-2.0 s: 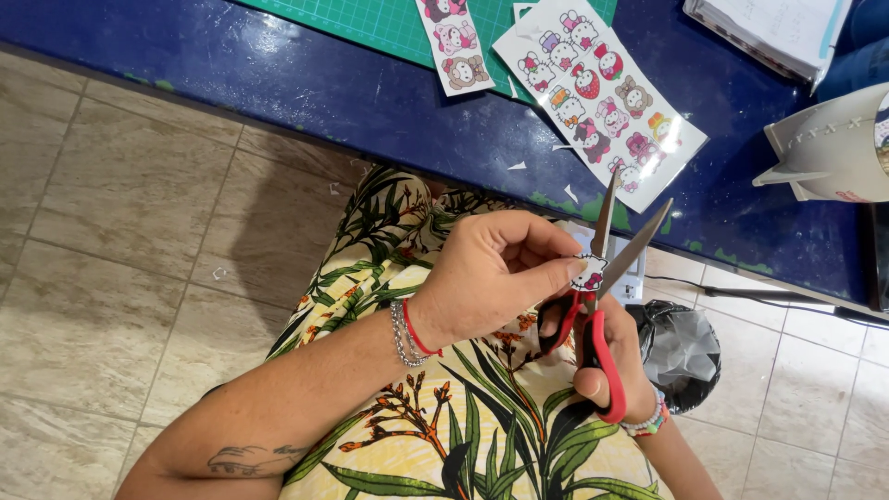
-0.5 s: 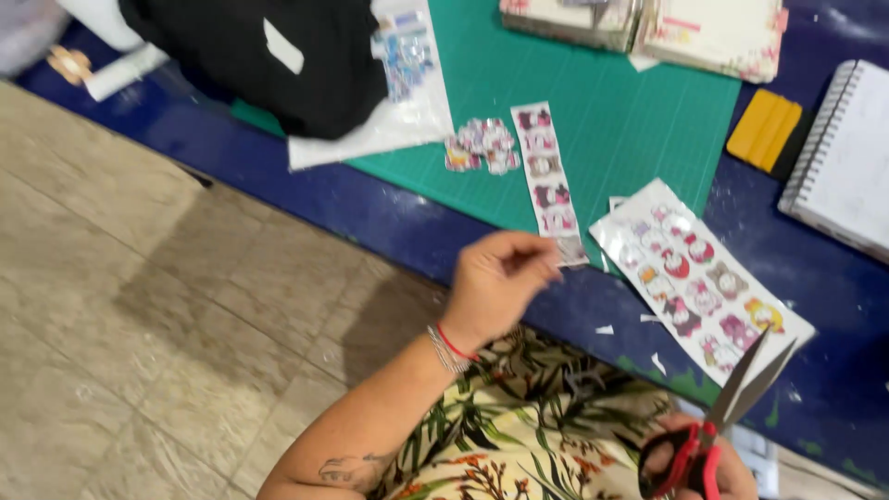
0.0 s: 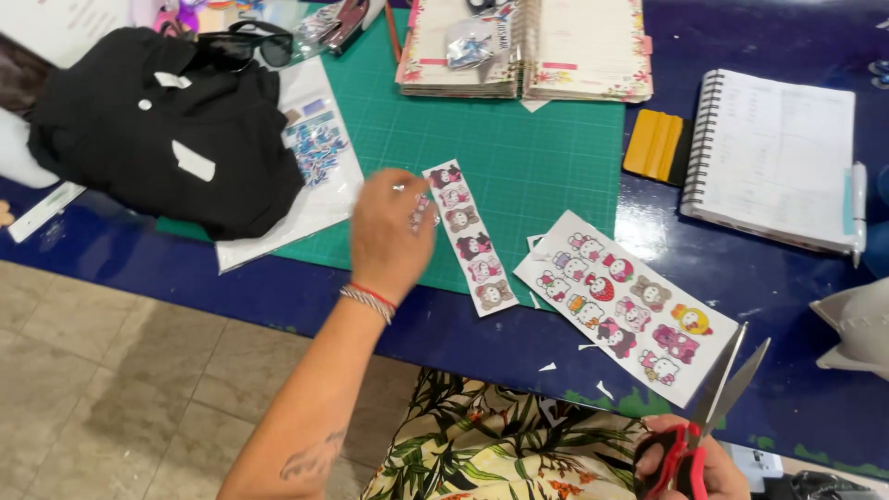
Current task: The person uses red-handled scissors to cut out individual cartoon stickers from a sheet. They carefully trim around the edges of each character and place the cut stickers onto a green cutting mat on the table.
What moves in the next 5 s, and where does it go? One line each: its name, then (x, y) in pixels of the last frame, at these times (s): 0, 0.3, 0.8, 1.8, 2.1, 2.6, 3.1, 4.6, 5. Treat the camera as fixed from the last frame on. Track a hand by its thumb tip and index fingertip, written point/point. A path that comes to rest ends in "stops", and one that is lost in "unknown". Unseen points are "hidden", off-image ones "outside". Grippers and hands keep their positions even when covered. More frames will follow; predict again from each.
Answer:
red-handled scissors: (693, 437) (701, 440) (727, 465) (648, 455) (601, 489) outside outside outside outside
narrow sticker strip: (468, 236) (468, 236) (468, 236) (473, 241) (472, 328) (511, 384) (527, 405) (529, 410) (519, 324)
left hand: (429, 205)/(429, 183) (579, 301)/(560, 234) (579, 278)/(584, 235) (477, 295)/(504, 294) (465, 381)/(469, 379) (476, 489)/(479, 434) outside/(498, 451) outside/(505, 447) (503, 442)/(501, 377)
right hand: (662, 486)/(652, 423) (662, 484)/(658, 429) outside/(680, 447) outside/(612, 445) outside/(572, 487) outside outside outside outside

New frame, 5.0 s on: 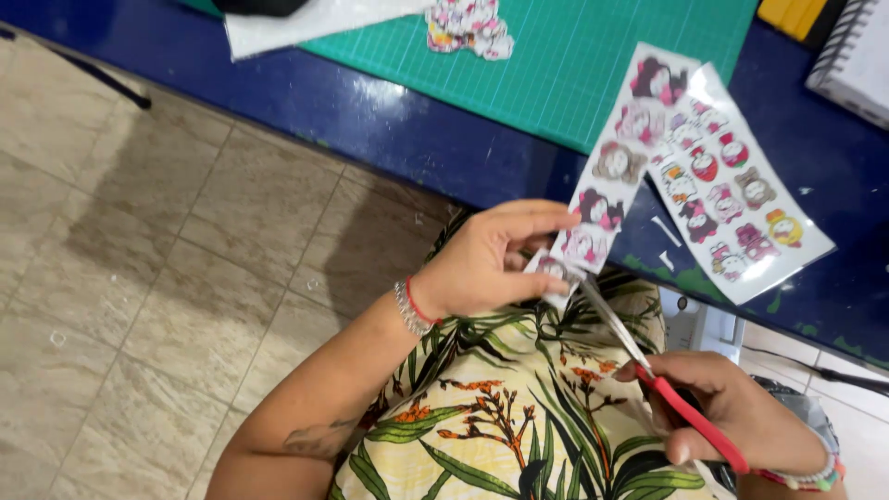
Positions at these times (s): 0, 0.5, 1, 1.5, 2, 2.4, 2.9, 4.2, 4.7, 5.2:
red-handled scissors: (645, 371) (612, 354) (611, 357) (625, 351) (632, 353) (631, 356) (636, 356) (633, 354) (635, 358) (645, 361)
narrow sticker strip: (617, 164) (606, 140) stops
brown bear kitty sticker: (553, 275) (562, 276) (594, 300) (604, 300) (610, 303) (614, 301) (618, 309) (616, 314) (621, 323) (631, 326)
left hand: (563, 290)/(576, 223) (573, 281)/(575, 253) (608, 303)/(606, 285) (613, 320)/(615, 281) (619, 320)/(622, 282) (617, 311)/(617, 275) (616, 320)/(621, 278) (614, 319)/(610, 287) (618, 321)/(612, 305) (627, 325)/(616, 309)
right hand: (671, 443)/(614, 383) (611, 433)/(577, 343) (604, 439)/(575, 333) (613, 425)/(591, 339) (619, 428)/(594, 351) (623, 436)/(593, 352) (629, 436)/(597, 347) (626, 437)/(598, 351) (631, 442)/(602, 368) (634, 435)/(608, 355)

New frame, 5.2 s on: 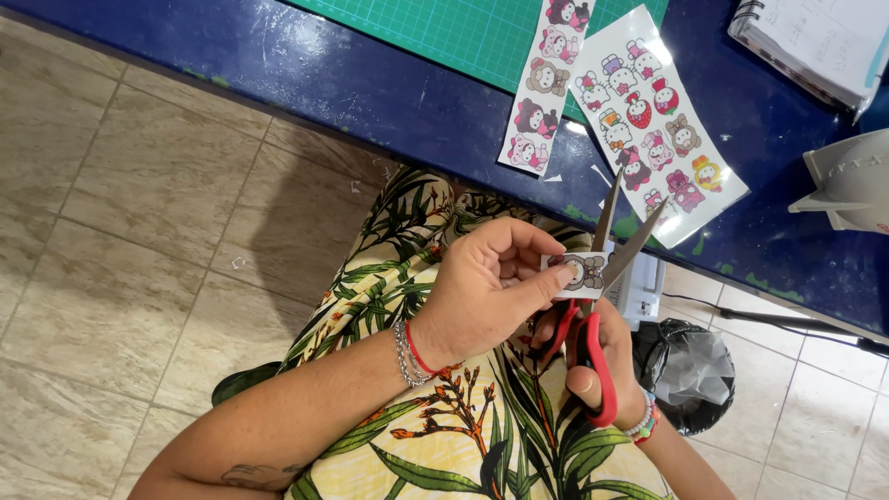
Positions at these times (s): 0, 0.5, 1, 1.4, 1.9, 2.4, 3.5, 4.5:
red-handled scissors: (588, 308) (586, 308) (584, 303) (580, 307) (580, 304) (577, 305) (569, 308) (577, 306)
brown bear kitty sticker: (575, 274) (576, 273) (569, 265) (562, 272) (556, 263) (553, 257) (559, 258) (564, 265)
left hand: (571, 273)/(560, 258) (573, 273)/(557, 256) (565, 266)/(556, 244) (574, 282)/(569, 251) (562, 276)/(556, 238) (559, 267)/(549, 231) (554, 260)/(537, 211) (562, 275)/(549, 239)

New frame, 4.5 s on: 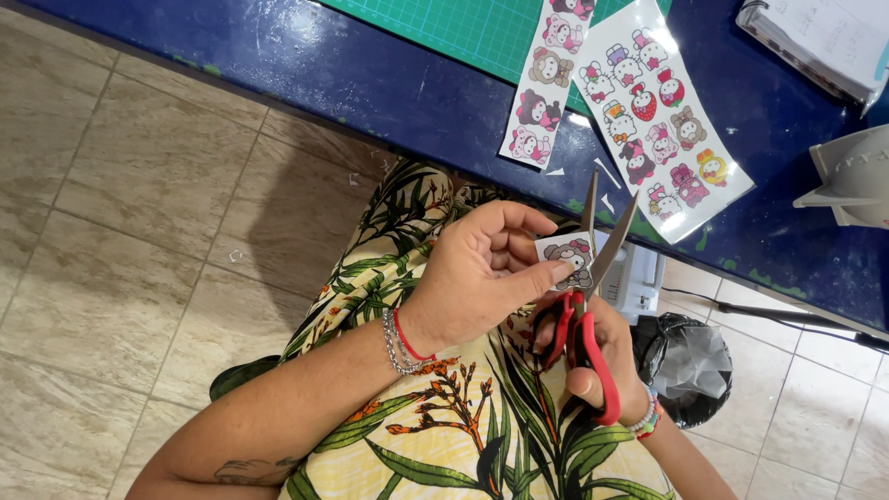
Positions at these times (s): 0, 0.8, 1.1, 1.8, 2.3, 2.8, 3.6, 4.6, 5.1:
left hand: (563, 270)/(550, 233) (563, 266)/(547, 232) (560, 261)/(545, 226) (559, 266)/(552, 241) (562, 272)/(550, 249) (565, 274)/(552, 247) (555, 251)/(561, 221) (556, 267)/(550, 215) (552, 259)/(555, 247)
right hand: (580, 381)/(545, 311) (579, 377)/(547, 307) (577, 377)/(545, 324) (580, 377)/(547, 320) (577, 375)/(547, 316) (583, 378)/(555, 331) (578, 375)/(555, 328) (579, 376)/(545, 305) (581, 377)/(539, 297)

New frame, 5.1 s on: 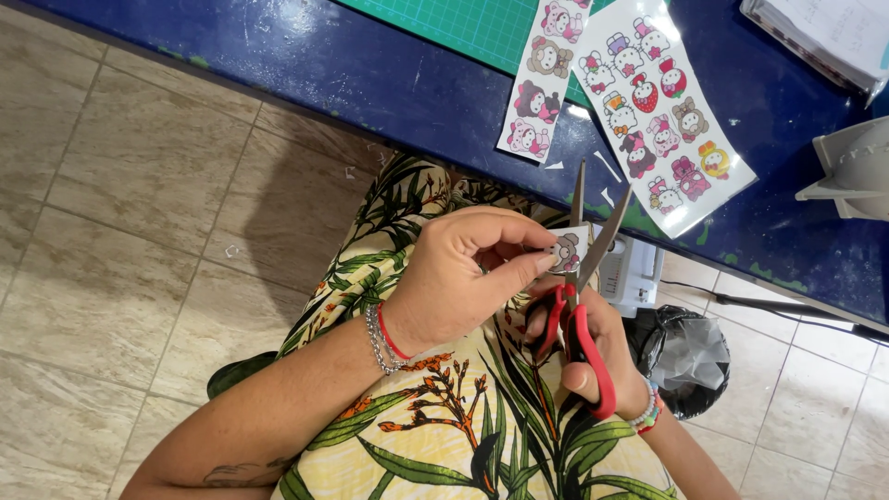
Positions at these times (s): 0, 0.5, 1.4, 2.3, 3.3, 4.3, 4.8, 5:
left hand: (548, 256)/(552, 243) (547, 251)/(544, 238) (541, 247)/(546, 238) (552, 257)/(553, 249) (565, 258)/(565, 251) (546, 249)/(560, 240) (540, 233)/(548, 225) (549, 243)/(550, 235)

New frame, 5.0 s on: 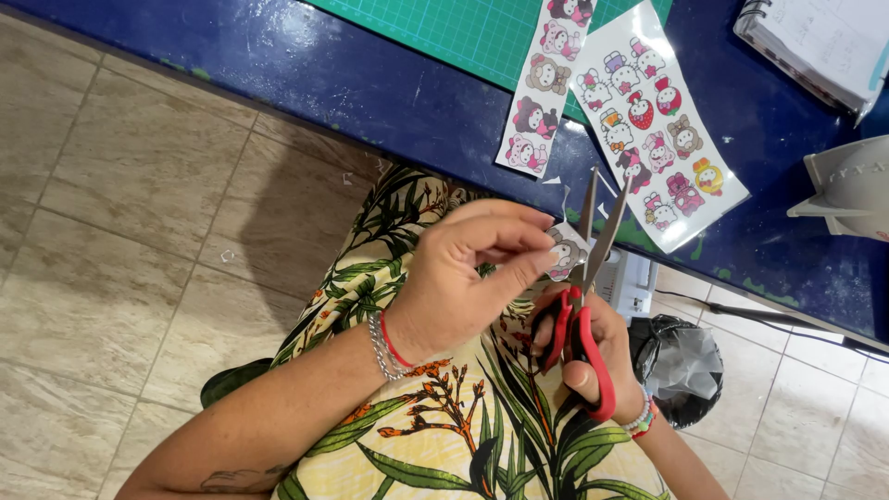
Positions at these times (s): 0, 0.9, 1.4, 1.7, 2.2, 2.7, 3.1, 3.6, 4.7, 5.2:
brown bear kitty sticker: (564, 253) (575, 260) (569, 251) (567, 259) (569, 258) (569, 263) (579, 263) (574, 260) (561, 272) (579, 271)
left hand: (548, 258)/(548, 251) (563, 281)/(566, 270) (549, 262)/(554, 257) (547, 267)/(556, 257) (554, 264)/(561, 250) (551, 268)/(562, 257) (563, 273)/(565, 264) (556, 267)/(563, 252) (542, 272)/(563, 262) (560, 279)/(569, 272)
right hand: (573, 373)/(543, 310) (580, 388)/(547, 307) (575, 388)/(541, 318) (578, 384)/(538, 299) (577, 386)/(538, 310) (579, 383)/(536, 315) (582, 378)/(550, 332) (582, 381)/(544, 306) (578, 383)/(544, 340) (585, 380)/(556, 335)

